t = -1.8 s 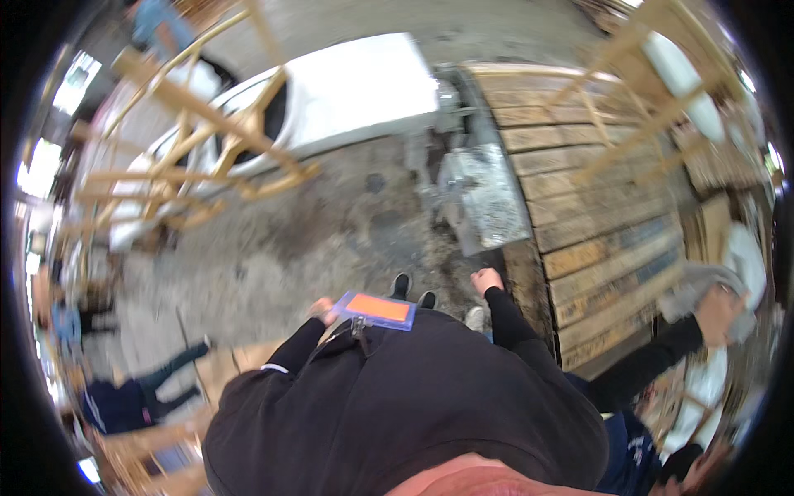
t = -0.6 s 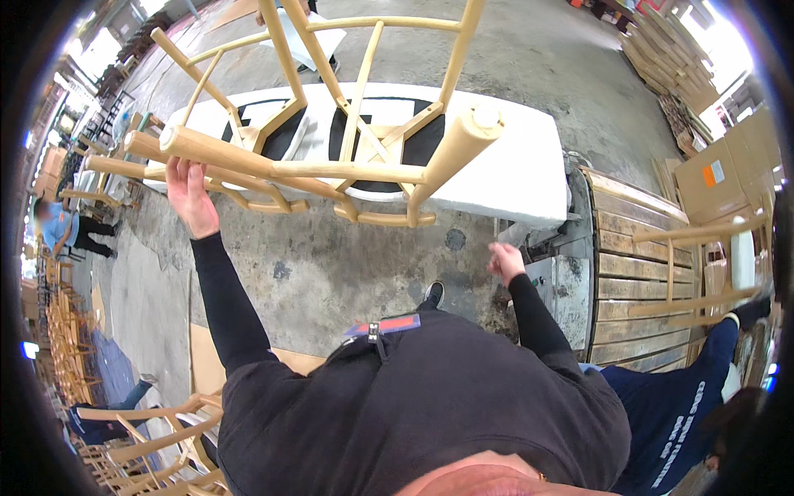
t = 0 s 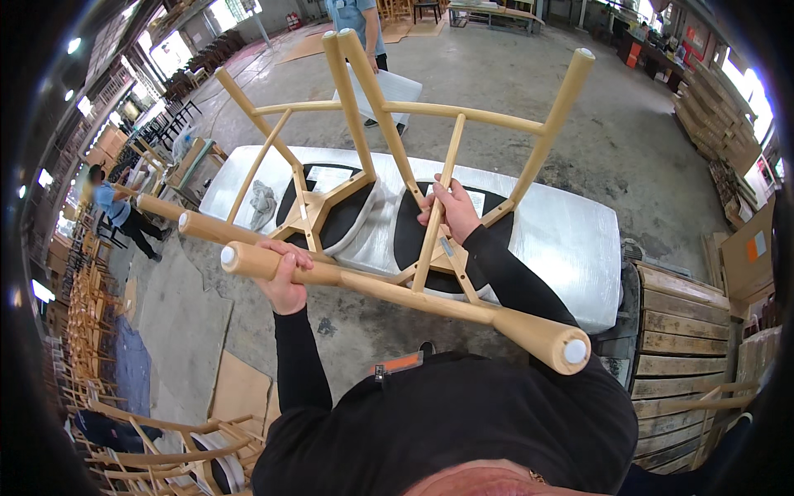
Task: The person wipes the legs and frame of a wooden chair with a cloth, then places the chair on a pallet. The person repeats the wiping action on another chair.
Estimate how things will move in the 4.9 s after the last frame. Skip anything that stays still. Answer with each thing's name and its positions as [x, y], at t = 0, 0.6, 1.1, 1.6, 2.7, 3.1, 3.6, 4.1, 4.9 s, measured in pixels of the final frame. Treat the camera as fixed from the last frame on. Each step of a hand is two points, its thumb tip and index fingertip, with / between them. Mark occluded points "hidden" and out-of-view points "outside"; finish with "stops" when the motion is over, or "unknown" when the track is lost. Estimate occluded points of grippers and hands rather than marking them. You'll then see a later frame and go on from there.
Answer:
wooden chair with white padded seat: [447, 242] [497, 270] [599, 277] [597, 289] [584, 281] stops
wooden chair with white padded seat: [306, 211] [306, 211] [306, 211] [306, 211] [306, 211] [306, 211] [286, 229] [304, 223] [449, 246]
left hand: [292, 256]/[278, 250] [431, 340]/[408, 325] [626, 325]/[618, 317] [608, 353]/[598, 339] [296, 331]/[301, 356] [182, 296]/[181, 299] [157, 210]/[159, 198] [163, 230]/[160, 226] [294, 240]/[278, 231]
right hand: [434, 182]/[430, 177] [517, 214]/[508, 209] [629, 228]/[617, 223] [634, 244]/[617, 234] [478, 352]/[480, 348] [359, 242]/[361, 246] [262, 170]/[266, 169] [282, 173]/[284, 170] [449, 179]/[442, 173]

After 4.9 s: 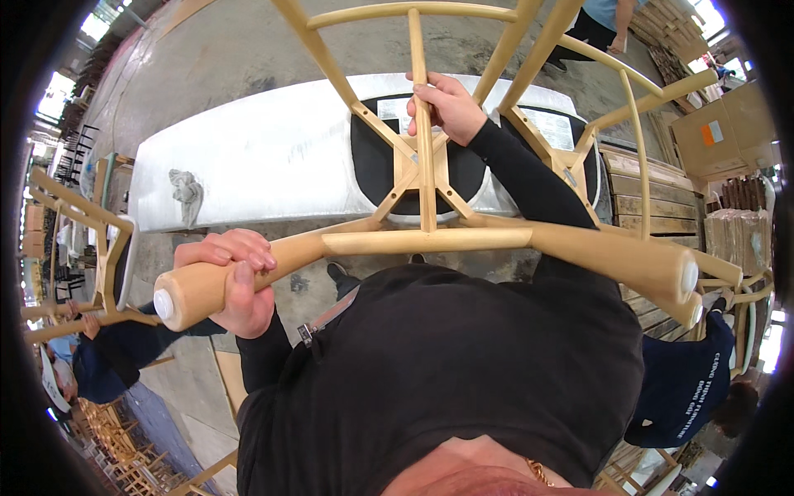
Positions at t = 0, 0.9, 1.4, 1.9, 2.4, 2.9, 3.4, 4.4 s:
wooden chair with white padded seat: [422, 164] [413, 163] [415, 164] [405, 155] [415, 168] [439, 166] [449, 161] [411, 171]
left hand: [242, 258]/[213, 256] [303, 298]/[258, 278] [299, 300]/[249, 267] [314, 337]/[276, 285] [291, 348]/[256, 284] [283, 327]/[257, 274] [267, 319]/[245, 268] [337, 285]/[333, 250]
right hand: [416, 85]/[401, 79] [469, 217]/[466, 225] [471, 214]/[461, 223] [406, 213]/[410, 204] [377, 195]/[383, 194] [430, 148]/[440, 150] [424, 182]/[436, 181] [489, 244]/[496, 238]

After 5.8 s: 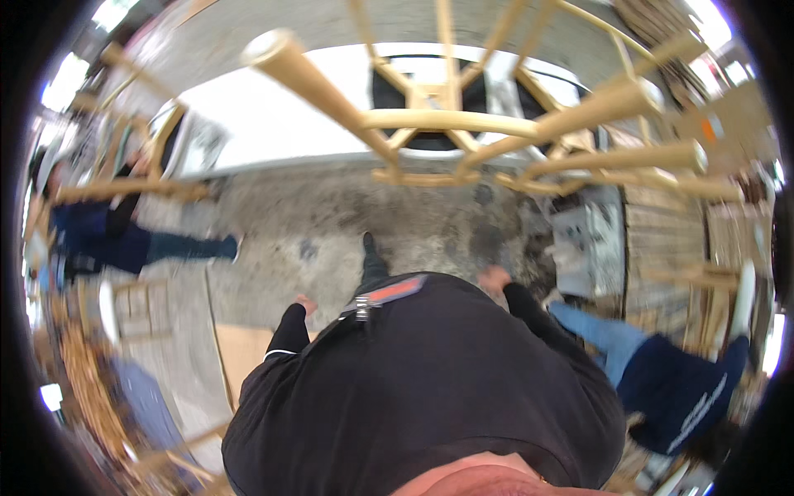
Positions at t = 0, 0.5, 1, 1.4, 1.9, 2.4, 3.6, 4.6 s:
gray wiping cloth: [206, 149] [206, 149] [206, 149] [206, 149] [206, 149] [206, 147] [150, 212] [238, 208]
left hand: [326, 293]/[318, 293] [350, 327]/[343, 325] [265, 312]/[268, 317] [227, 302]/[231, 313] [219, 310]/[221, 318] [253, 296]/[260, 300] [134, 211]/[147, 204] [202, 204]/[213, 198]
right hand: [476, 272]/[483, 269] [475, 263]/[481, 259] [343, 244]/[346, 240] [275, 187]/[278, 180] [216, 159]/[202, 136] [204, 154]/[207, 141] [145, 231]/[146, 217] [243, 205]/[244, 196]

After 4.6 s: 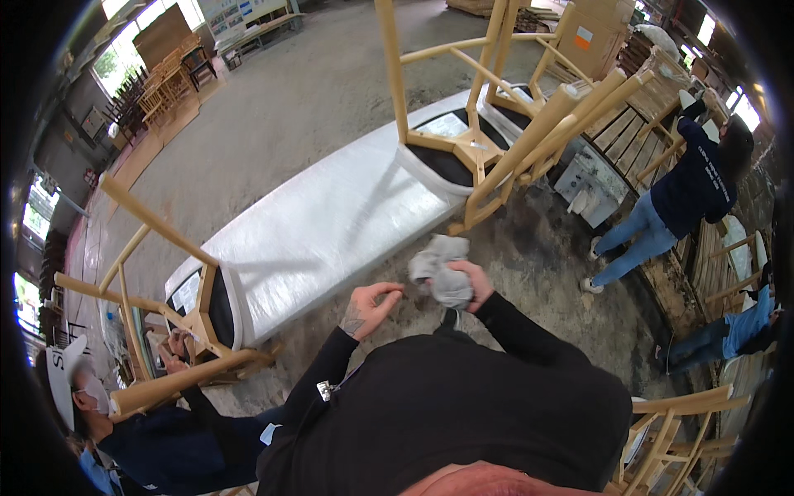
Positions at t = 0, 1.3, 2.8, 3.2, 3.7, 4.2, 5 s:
gray wiping cloth: [442, 270] [539, 168] [532, 180] [537, 211] [416, 137] [402, 114] [388, 134]
left hand: [394, 295]/[394, 286] [399, 63]/[380, 55] [370, 107]/[395, 121] [332, 111]/[371, 107] [404, 142]/[411, 141] [378, 100]/[389, 102] [397, 135]/[389, 122]
right hand: [446, 264]/[429, 264] [527, 175]/[543, 159] [529, 179]/[550, 168] [521, 216]/[531, 208] [430, 146]/[431, 145] [594, 101]/[595, 97] [603, 102]/[595, 98]

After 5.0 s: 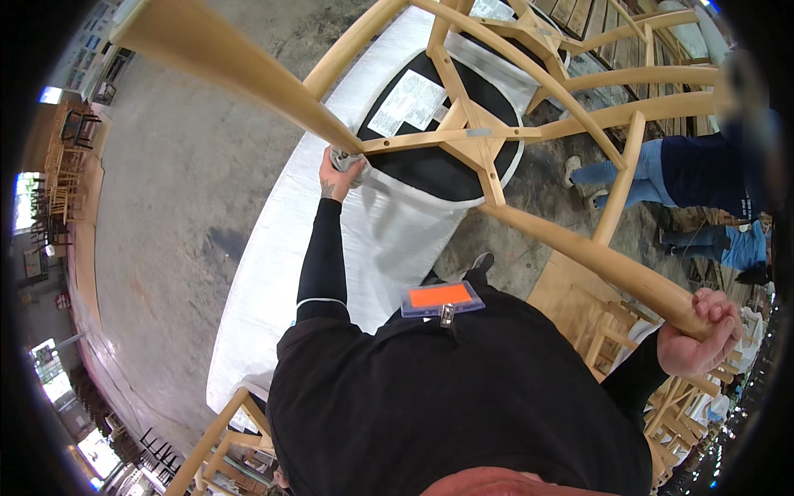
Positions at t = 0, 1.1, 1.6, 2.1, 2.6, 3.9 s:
gray wiping cloth: [346, 161] [362, 155] [489, 180] [504, 223] [624, 352] [554, 236]
left hand: [360, 156]/[338, 136] [321, 128]/[325, 117] [471, 237]/[451, 183] [500, 201]/[495, 193] [580, 338]/[589, 313] [438, 135]/[426, 139]
right hand: [730, 327]/[729, 314] [719, 315]/[717, 307] [722, 344]/[719, 291] [704, 335]/[742, 296] [697, 334]/[737, 296] [541, 249]/[544, 213]

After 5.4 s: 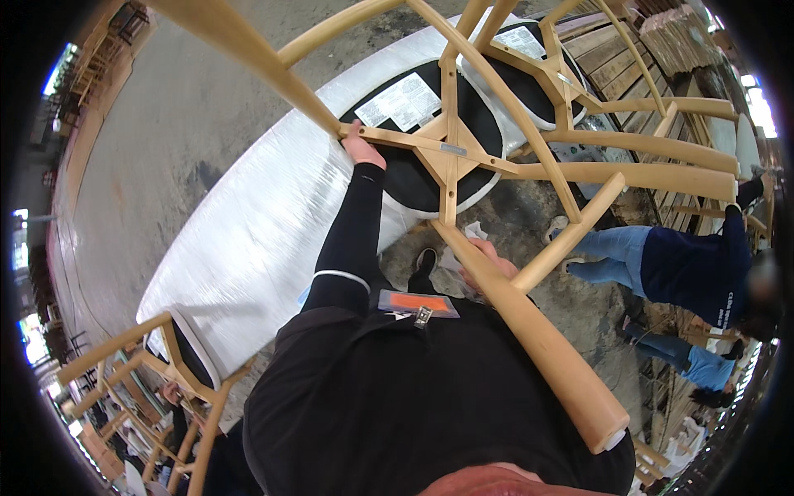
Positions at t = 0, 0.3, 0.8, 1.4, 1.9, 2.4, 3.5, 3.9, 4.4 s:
gray wiping cloth: [473, 252] [459, 259] [456, 262] [467, 261] [456, 265] [451, 269] [395, 295] [415, 322] [409, 312]
left hand: [355, 121]/[357, 123] [386, 115]/[396, 113] [366, 112]/[384, 111] [388, 138]/[401, 132] [365, 141]/[376, 150] [427, 129]/[399, 137] [385, 243]/[414, 254] [377, 300]/[415, 290] [376, 373]/[378, 360]
right hand: [458, 273]/[465, 244] [460, 269]/[473, 240] [456, 266]/[468, 239] [457, 268]/[464, 239] [460, 261]/[472, 238] [459, 262]/[475, 243] [390, 307]/[392, 269] [395, 321]/[394, 299] [398, 287]/[394, 280]

